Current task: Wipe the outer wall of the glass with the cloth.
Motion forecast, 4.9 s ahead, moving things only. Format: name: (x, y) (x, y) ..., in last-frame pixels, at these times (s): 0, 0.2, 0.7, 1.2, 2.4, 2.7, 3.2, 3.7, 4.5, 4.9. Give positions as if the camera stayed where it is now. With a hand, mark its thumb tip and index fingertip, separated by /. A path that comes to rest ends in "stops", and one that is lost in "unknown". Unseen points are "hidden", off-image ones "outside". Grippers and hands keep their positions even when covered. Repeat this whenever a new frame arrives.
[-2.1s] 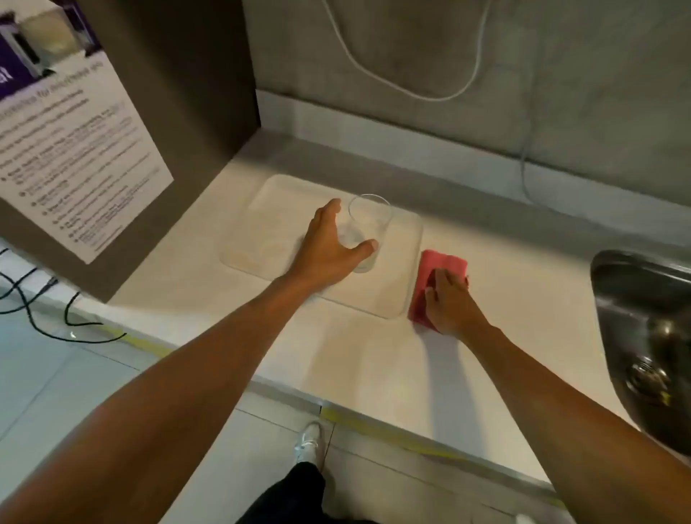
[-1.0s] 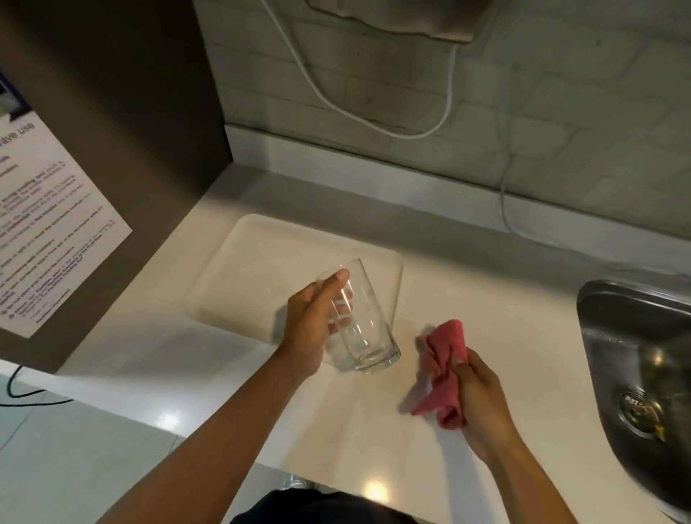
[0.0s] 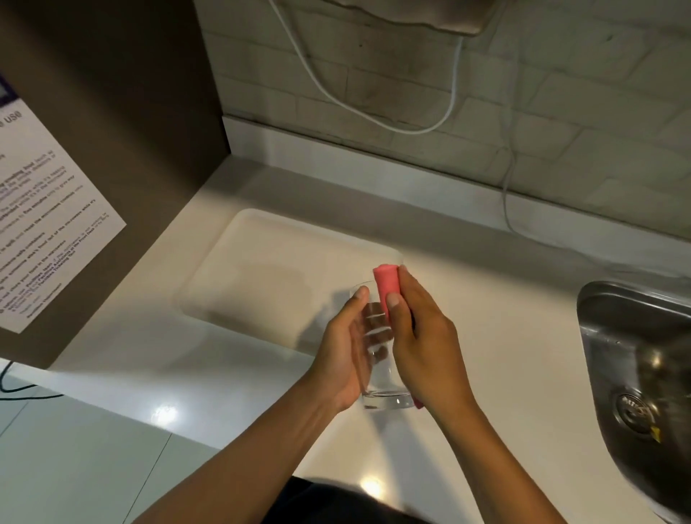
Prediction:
clear drinking glass: (381, 348) (368, 338) (379, 351) (366, 338) (370, 338) (366, 332) (360, 327) (369, 332) (359, 314) (349, 309)
pink cloth: (390, 297) (376, 317) (385, 289) (379, 313) (373, 283) (376, 308) (362, 313) (387, 310) (368, 315) (368, 345)
left hand: (364, 288)/(385, 305) (351, 283)/(380, 296) (369, 293)/(389, 308) (352, 287)/(378, 301) (351, 280)/(383, 294) (344, 279)/(371, 296) (341, 273)/(374, 289) (345, 274)/(372, 296) (335, 264)/(368, 287) (322, 261)/(355, 281)
right hand: (397, 298)/(398, 265) (382, 325)/(385, 286) (392, 294)/(390, 265) (384, 320)/(381, 288) (382, 292)/(382, 260) (385, 314)/(385, 280) (372, 331)/(372, 290) (397, 309)/(387, 281) (384, 332)/(378, 296) (380, 356)/(372, 318)

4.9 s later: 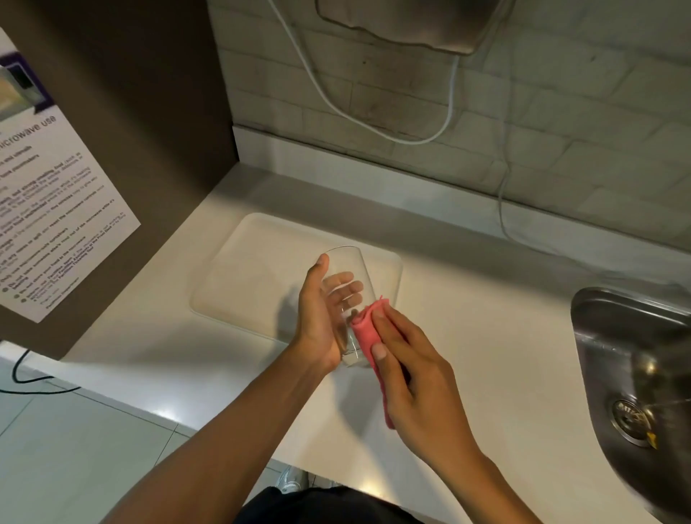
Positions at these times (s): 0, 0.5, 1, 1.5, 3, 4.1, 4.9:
clear drinking glass: (351, 305) (361, 320) (343, 306) (341, 307) (370, 326) (370, 334) (357, 321)
pink cloth: (369, 335) (370, 312) (354, 325) (340, 327) (384, 301) (388, 299) (369, 301)
left hand: (327, 259)/(357, 279) (340, 271)/(373, 296) (323, 264)/(352, 286) (326, 266)/(347, 295) (347, 276)/(370, 296) (349, 284)/(369, 308) (336, 276)/(370, 295)
right hand: (381, 344)/(373, 310) (381, 314)/(379, 281) (363, 342)/(357, 306) (347, 347)/(347, 309) (390, 303)/(389, 273) (397, 295)/(387, 273) (378, 317)/(375, 282)

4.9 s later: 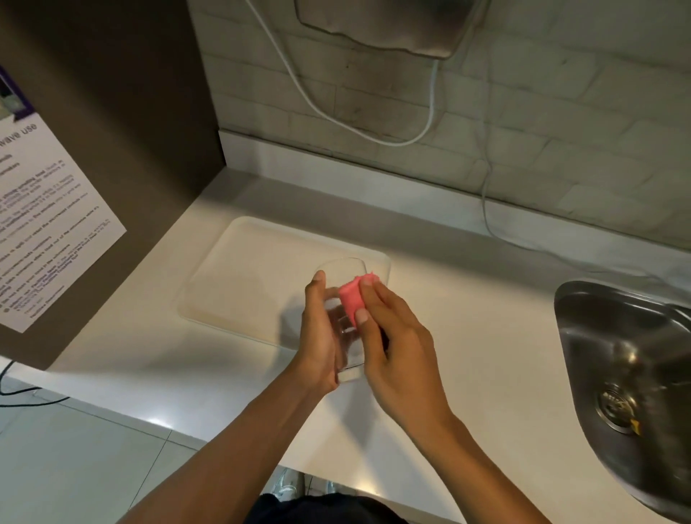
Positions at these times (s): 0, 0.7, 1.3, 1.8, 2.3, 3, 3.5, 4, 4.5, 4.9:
clear drinking glass: (345, 320) (343, 316) (349, 319) (332, 297) (335, 307) (330, 298) (359, 323) (346, 317) (356, 324) (362, 331)
pink cloth: (355, 299) (350, 301) (353, 294) (346, 329) (351, 322) (345, 319) (364, 280) (346, 293) (361, 289) (362, 277)
left hand: (323, 276)/(358, 294) (319, 271)/(357, 289) (322, 276)/(357, 293) (303, 258)/(332, 281) (306, 270)/(334, 290) (324, 262)/(335, 280) (347, 281)/(368, 291) (331, 278)/(361, 286) (334, 283)/(356, 300) (342, 286)/(363, 304)
right hand: (364, 315)/(361, 281) (358, 316)/(353, 283) (364, 302)/(361, 272) (357, 349)/(350, 314) (361, 325)/(352, 295) (356, 333)/(354, 299) (372, 290)/(372, 260) (356, 307)/(355, 275) (370, 293)/(370, 268) (375, 286)/(372, 259)

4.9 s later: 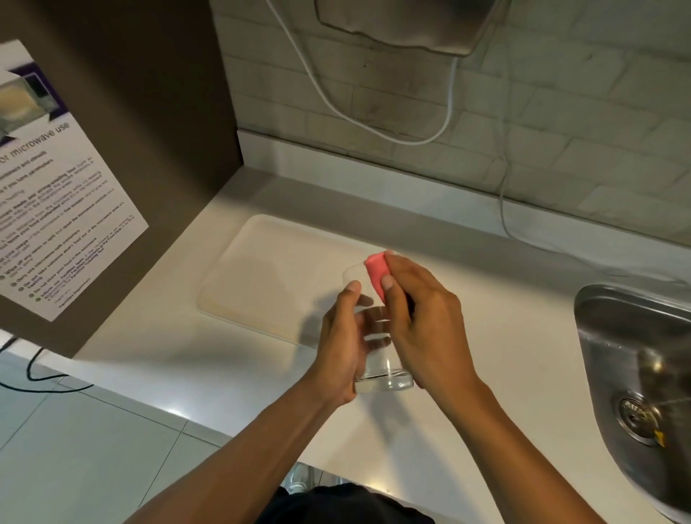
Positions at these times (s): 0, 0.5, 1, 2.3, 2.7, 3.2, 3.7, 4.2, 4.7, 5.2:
clear drinking glass: (376, 328) (353, 309) (369, 323) (352, 309) (348, 302) (354, 302) (376, 328) (365, 316) (367, 321) (364, 314)
pink cloth: (377, 274) (361, 304) (378, 299) (369, 316) (358, 316) (367, 318) (382, 278) (369, 292) (372, 283) (368, 274)
left hand: (357, 284)/(377, 302) (339, 270)/(367, 292) (346, 280)/(367, 303) (328, 269)/(351, 291) (327, 267)/(355, 289) (344, 266)/(359, 286) (366, 277)/(385, 299) (354, 268)/(385, 282) (344, 275)/(373, 294) (345, 269)/(376, 285)
right hand: (391, 284)/(388, 257) (371, 320)/(369, 283) (386, 305)/(384, 275) (378, 320)/(373, 292) (366, 329)/(363, 293) (378, 329)/(377, 295) (392, 290)/(394, 258) (377, 308)/(376, 272) (382, 288)/(382, 257) (377, 292)/(373, 255)

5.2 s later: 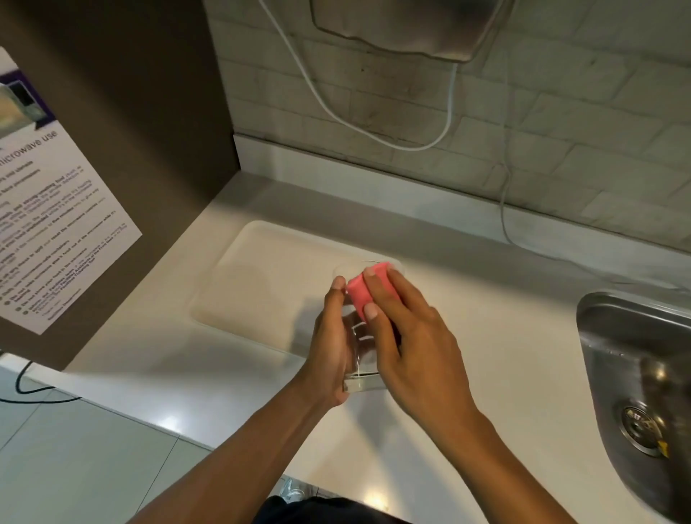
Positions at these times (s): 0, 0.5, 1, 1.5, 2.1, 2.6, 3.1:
clear drinking glass: (362, 327) (366, 331) (358, 314) (357, 312) (345, 305) (339, 310) (341, 316)
pink cloth: (365, 290) (372, 294) (367, 297) (369, 312) (354, 316) (363, 339) (360, 335)
left hand: (342, 281)/(375, 296) (344, 282)/(370, 307) (334, 271)/(367, 299) (331, 269)/(358, 294) (318, 263)/(348, 291) (309, 269)/(342, 292) (327, 268)/(353, 295)
right hand: (374, 308)/(370, 269) (383, 302)/(379, 268) (377, 312)/(372, 275) (379, 318)/(369, 286) (366, 335)/(357, 302) (375, 341)/(363, 312) (370, 332)/(361, 299)

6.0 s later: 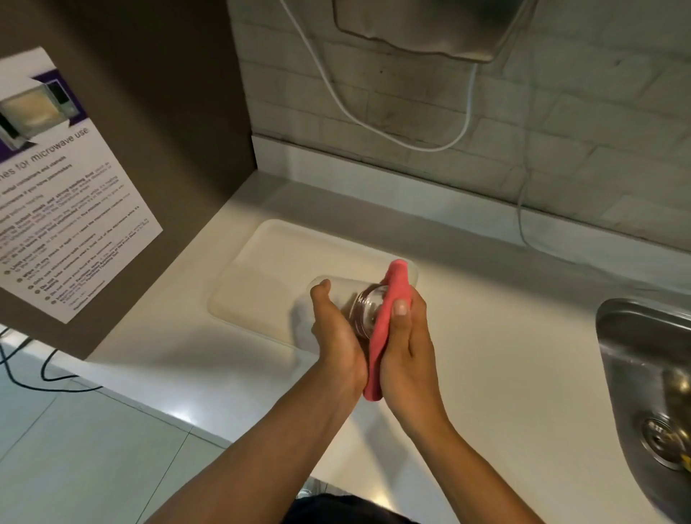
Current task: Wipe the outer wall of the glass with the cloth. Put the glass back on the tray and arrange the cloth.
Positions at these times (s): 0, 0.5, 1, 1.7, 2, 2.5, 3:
clear drinking glass: hidden hidden (356, 306) (369, 265) (371, 279) (377, 285) (377, 285)
pink cloth: hidden (348, 306) (397, 346) (449, 347) (455, 351) (456, 354) (465, 298)

